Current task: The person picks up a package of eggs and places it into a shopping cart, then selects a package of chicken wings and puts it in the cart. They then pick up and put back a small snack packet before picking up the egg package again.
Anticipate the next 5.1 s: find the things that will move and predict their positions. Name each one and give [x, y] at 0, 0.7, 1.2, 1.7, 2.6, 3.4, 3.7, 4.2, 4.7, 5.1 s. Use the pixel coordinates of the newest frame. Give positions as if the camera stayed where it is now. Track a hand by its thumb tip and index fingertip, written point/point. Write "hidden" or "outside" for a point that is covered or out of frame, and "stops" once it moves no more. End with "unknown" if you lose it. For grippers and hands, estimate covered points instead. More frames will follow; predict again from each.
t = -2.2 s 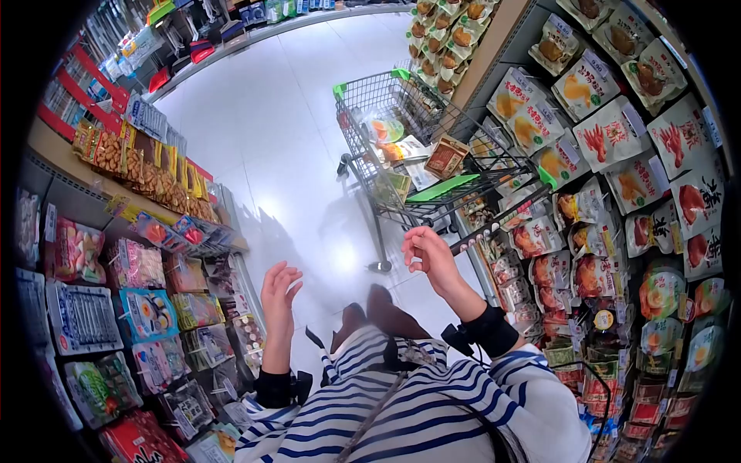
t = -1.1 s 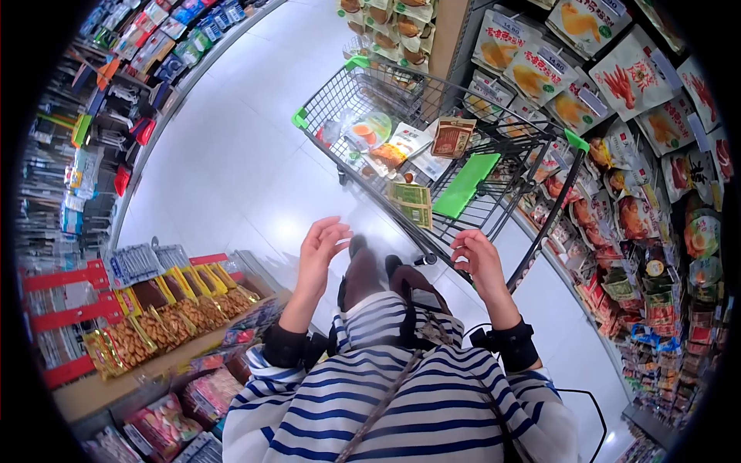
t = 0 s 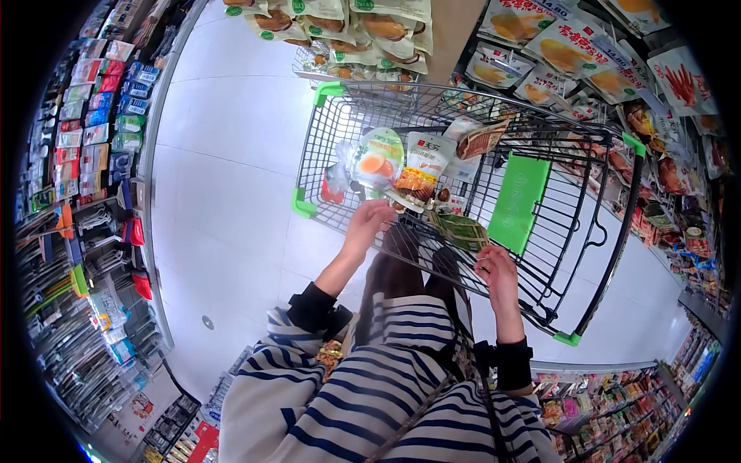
green oval egg package: [379, 157] [379, 157] [379, 157] [380, 154] [382, 151] [534, 282] [542, 323] [542, 321] [547, 298] [546, 300]
left hand: [383, 212]/[387, 204] [371, 174]/[369, 168] [357, 165]/[348, 161] [360, 163]/[352, 164] [366, 156]/[362, 153] [457, 305]/[454, 293] [476, 367]/[476, 358] [484, 374]/[494, 333] [493, 339]/[499, 318] [491, 342]/[497, 323]
right hand: [493, 253]/[485, 250] [493, 248]/[486, 245] [483, 246]/[477, 245] [477, 244]/[471, 244] [492, 255]/[485, 254] [554, 318]/[545, 300] [556, 343]/[547, 318] [561, 351]/[551, 335] [567, 337]/[553, 322] [564, 337]/[552, 323]

